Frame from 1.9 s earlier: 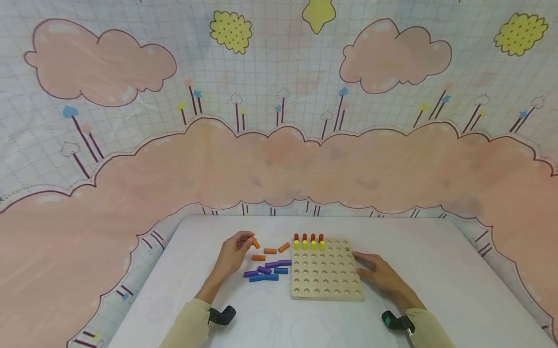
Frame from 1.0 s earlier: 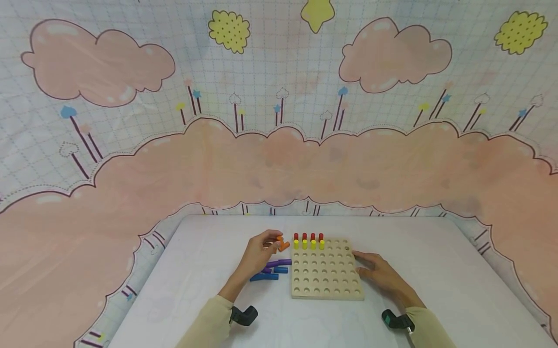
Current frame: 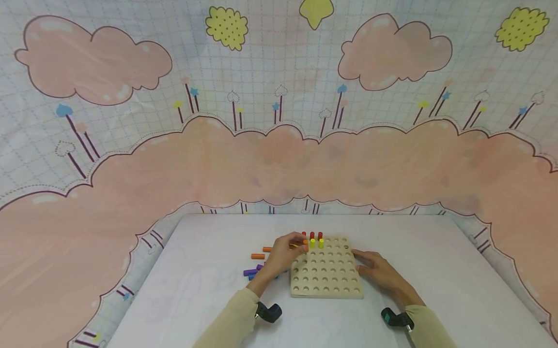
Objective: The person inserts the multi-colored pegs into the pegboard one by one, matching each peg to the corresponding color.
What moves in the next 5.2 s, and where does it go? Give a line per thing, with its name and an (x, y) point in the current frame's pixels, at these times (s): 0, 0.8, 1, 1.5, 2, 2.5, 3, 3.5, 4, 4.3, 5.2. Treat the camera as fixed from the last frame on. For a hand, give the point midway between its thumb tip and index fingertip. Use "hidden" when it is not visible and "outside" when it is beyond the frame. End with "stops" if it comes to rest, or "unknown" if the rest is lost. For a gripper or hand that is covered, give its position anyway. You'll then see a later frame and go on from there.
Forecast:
orange peg: (306, 245) (318, 247) (320, 248) stops
left hand: (301, 242) (315, 249) (316, 249) (318, 248) (318, 249) (314, 246) (300, 237) (288, 234) (271, 236) (260, 241) (248, 255)

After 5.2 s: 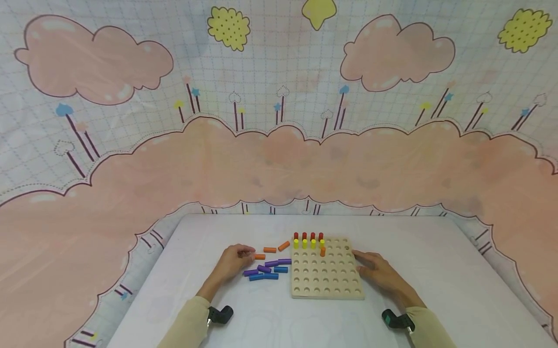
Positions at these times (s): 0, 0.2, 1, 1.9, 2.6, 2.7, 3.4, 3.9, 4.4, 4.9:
orange peg: (259, 257) (258, 256) (251, 253) (265, 246) (292, 245) (293, 245) (309, 246) (313, 247) (313, 248) (314, 252)
left hand: (249, 255) (248, 257) (244, 251) (260, 243) (286, 243) (288, 243) (304, 246) stops

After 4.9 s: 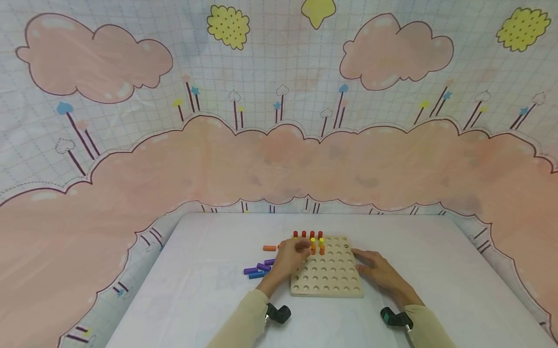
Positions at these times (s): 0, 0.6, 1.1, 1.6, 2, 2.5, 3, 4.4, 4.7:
orange peg: (269, 248) (269, 248) (269, 248) (269, 248) (269, 249) (266, 244) (268, 240) (295, 246) (301, 248)
left hand: (306, 247) (281, 237) (265, 240) (264, 246) (264, 249) (261, 244) (264, 241) (291, 247) (296, 247)

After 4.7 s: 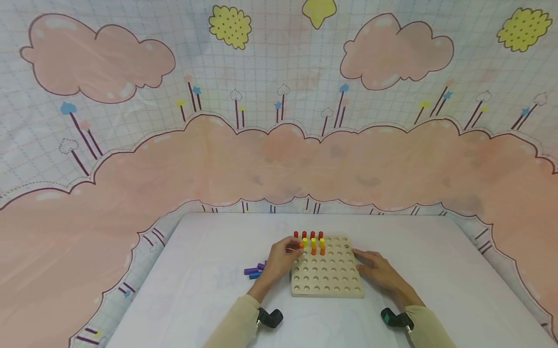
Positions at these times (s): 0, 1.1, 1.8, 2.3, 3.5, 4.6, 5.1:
left hand: (297, 246) (301, 248) (294, 246) (277, 242) (280, 243) (272, 240) (275, 241)

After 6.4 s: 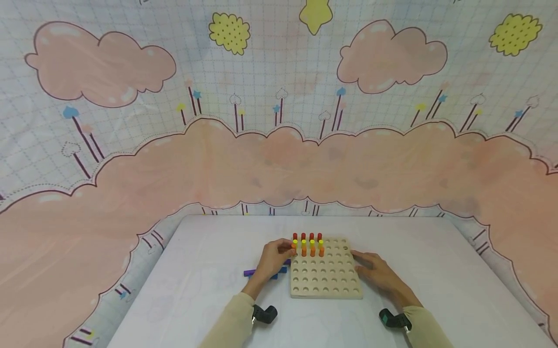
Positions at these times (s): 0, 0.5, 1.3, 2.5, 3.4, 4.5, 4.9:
purple peg: (249, 274) (249, 274) (249, 274) (249, 274) (251, 271) (247, 256) (260, 250)
left hand: (289, 247) (290, 248) (290, 249) (253, 255) (239, 271) (239, 253) (254, 246)

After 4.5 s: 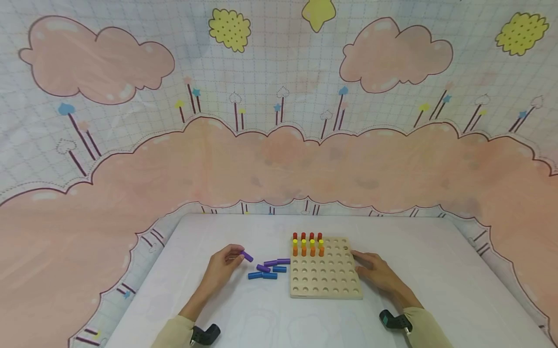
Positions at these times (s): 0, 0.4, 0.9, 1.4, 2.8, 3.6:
purple peg: (247, 256) (260, 250) (282, 246) (302, 246) (323, 256) (323, 257)
left hand: (239, 253) (253, 246) (277, 243) (297, 244) (318, 256) (316, 257)

